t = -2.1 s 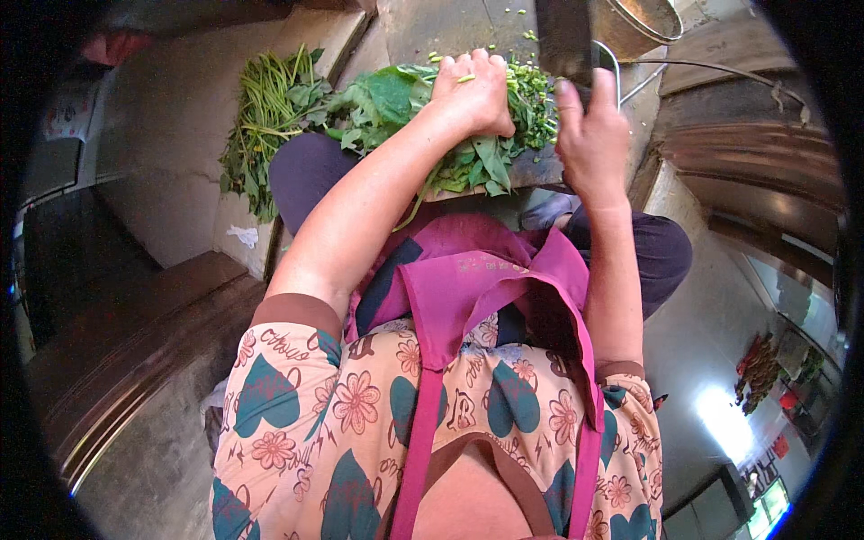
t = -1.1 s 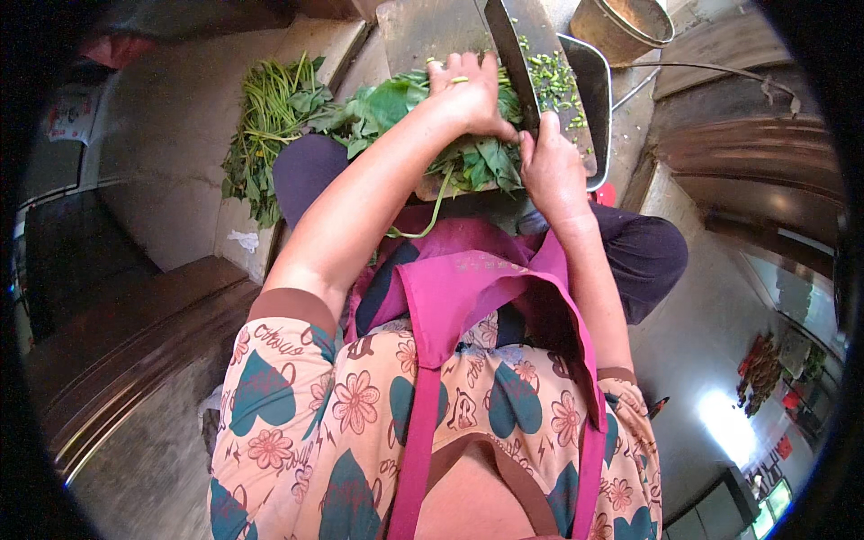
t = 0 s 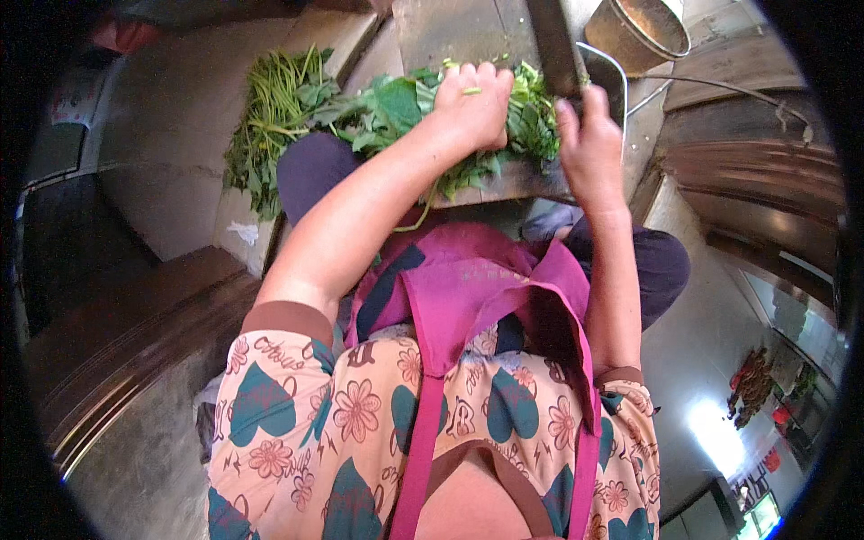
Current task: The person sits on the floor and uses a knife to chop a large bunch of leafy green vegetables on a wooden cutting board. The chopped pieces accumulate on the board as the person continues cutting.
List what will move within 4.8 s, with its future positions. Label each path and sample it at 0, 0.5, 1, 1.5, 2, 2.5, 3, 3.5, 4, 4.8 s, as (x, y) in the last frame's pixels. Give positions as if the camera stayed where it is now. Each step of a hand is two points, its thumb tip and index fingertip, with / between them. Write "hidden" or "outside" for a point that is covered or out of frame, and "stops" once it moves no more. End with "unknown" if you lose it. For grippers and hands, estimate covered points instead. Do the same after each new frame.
dark steel cleaver: (555, 51) (585, 62) (534, 80) (576, 68) (599, 56) (504, 44) (606, 74) (604, 76) (527, 73) (569, 74)
bunch of leafy greens: (427, 116) (423, 113) (431, 119) (427, 119) (428, 117) (426, 117) (424, 123) (425, 123) (425, 122) (438, 78)
left hand: (491, 125)/(494, 87) (493, 122)/(493, 84) (498, 125)/(486, 82) (499, 123)/(486, 81) (497, 124)/(485, 80) (495, 122)/(483, 81) (496, 124)/(480, 80) (495, 124)/(478, 81) (496, 119)/(480, 81) (497, 100)/(520, 54)
right hand: (558, 103)/(578, 96) (563, 110)/(584, 99) (557, 149)/(577, 132) (567, 131)/(587, 115) (561, 109)/(584, 95) (526, 96)/(545, 93) (588, 144)/(607, 130) (558, 140)/(583, 130) (536, 131)/(554, 121) (573, 144)/(589, 134)

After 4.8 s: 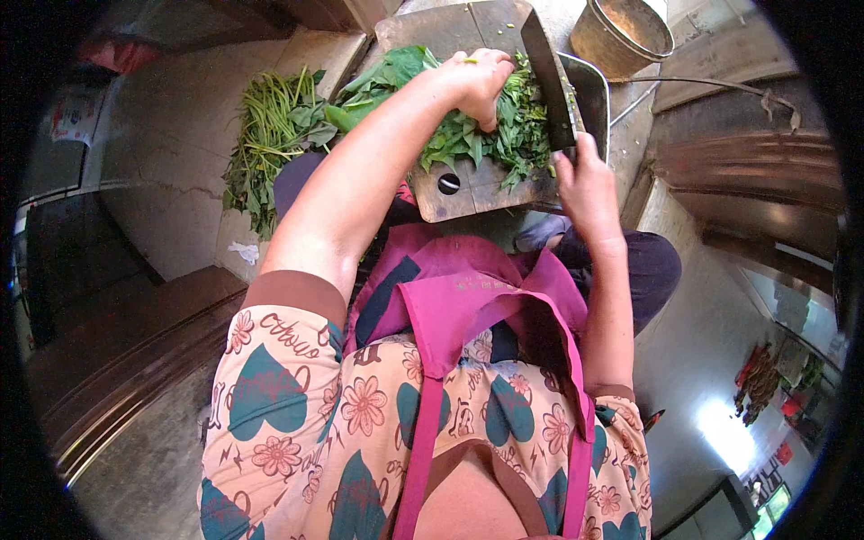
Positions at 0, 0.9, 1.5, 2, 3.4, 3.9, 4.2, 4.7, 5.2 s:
dark steel cleaver: (551, 84) (549, 52) (525, 59) (530, 54) (524, 49) (539, 47) (535, 50) (585, 54) (520, 77)
left hand: (484, 114)/(505, 67) (487, 115)/(496, 81) (473, 120)/(488, 46) (476, 118)/(487, 82) (477, 116)/(488, 83) (474, 114)/(493, 81) (477, 113)/(496, 86) (477, 113)/(498, 83) (481, 112)/(485, 84)
right hand: (558, 152)/(574, 141) (549, 98)/(567, 93) (535, 115)/(553, 111) (543, 108)/(560, 100) (532, 95)/(554, 86) (545, 87)/(562, 81) (546, 95)/(564, 91) (566, 94)/(584, 86) (539, 135)/(556, 121)

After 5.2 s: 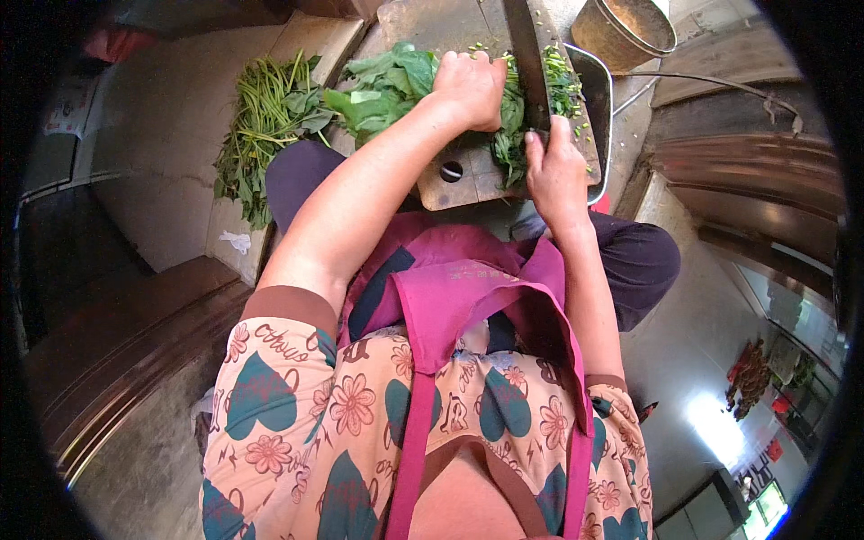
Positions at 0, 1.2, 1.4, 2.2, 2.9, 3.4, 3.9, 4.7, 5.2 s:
dark steel cleaver: (528, 67) (522, 58) (562, 60) (538, 77) (545, 73) (586, 65) (539, 52) (525, 46) (559, 70)
bunch of leafy greens: (421, 92) (424, 100) (424, 99) (417, 128) (418, 113) stops
left hand: (485, 101)/(489, 72) (490, 110)/(484, 75) (489, 104)/(485, 74) (522, 162)/(506, 75) (498, 124)/(474, 69) (498, 122)/(476, 70) (495, 122)/(473, 69) (494, 122)/(478, 67) (499, 123)/(471, 66)
right hand: (545, 127)/(563, 113) (530, 112)/(549, 104) (542, 110)/(565, 99) (535, 144)/(550, 135) (546, 131)/(564, 120) (554, 114)/(580, 96) (539, 106)/(564, 91) (537, 98)/(557, 88) (555, 130)/(574, 116)

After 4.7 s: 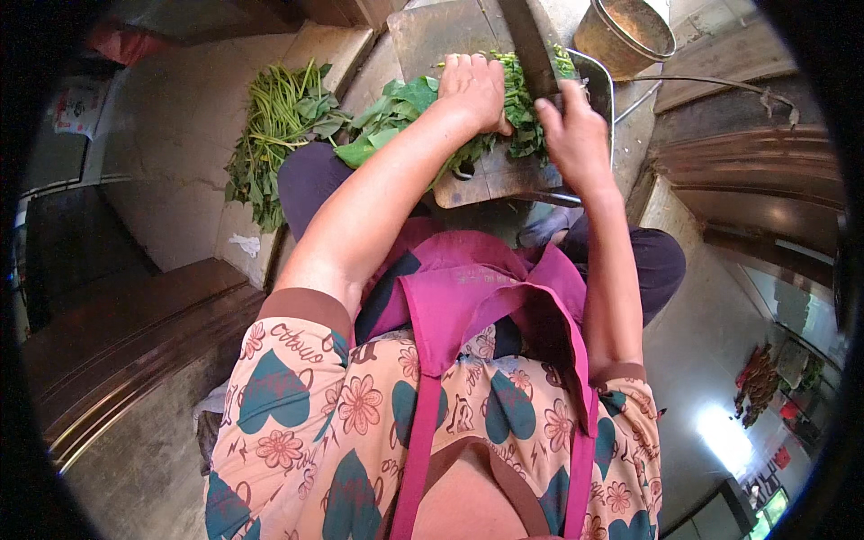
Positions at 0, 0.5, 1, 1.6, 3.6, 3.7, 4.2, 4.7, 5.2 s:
dark steel cleaver: (529, 51) (562, 72) (519, 69) (586, 45) (531, 44) (531, 47) (583, 62) (541, 64) (522, 53)
left hand: (502, 126)/(486, 73) (506, 126)/(479, 72) (495, 135)/(466, 72) (481, 110)/(488, 88) (479, 115)/(493, 90) (481, 116)/(492, 89) (489, 122)/(485, 87) stops
right hand: (542, 100)/(560, 90) (559, 128)/(577, 115) (537, 136)/(555, 128) (578, 86)/(596, 75) (535, 99)/(553, 92) (543, 98)/(560, 87) (561, 128)/(583, 105) (545, 127)/(567, 108) (538, 104)/(554, 95)

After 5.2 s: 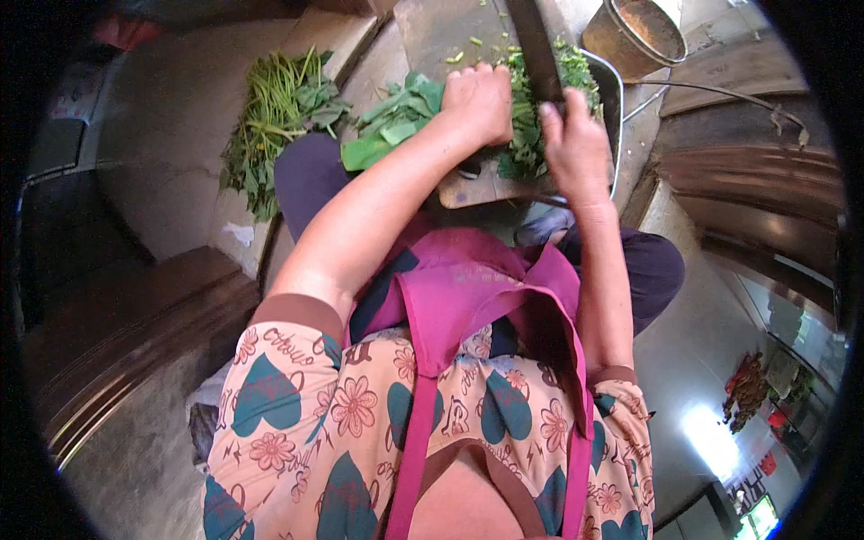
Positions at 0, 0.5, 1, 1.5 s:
dark steel cleaver: (535, 54) (591, 73) (533, 70) (523, 71)
right hand: (547, 107)/(565, 98) (574, 129)/(595, 112) (545, 128)/(565, 114) (532, 134)/(551, 133)

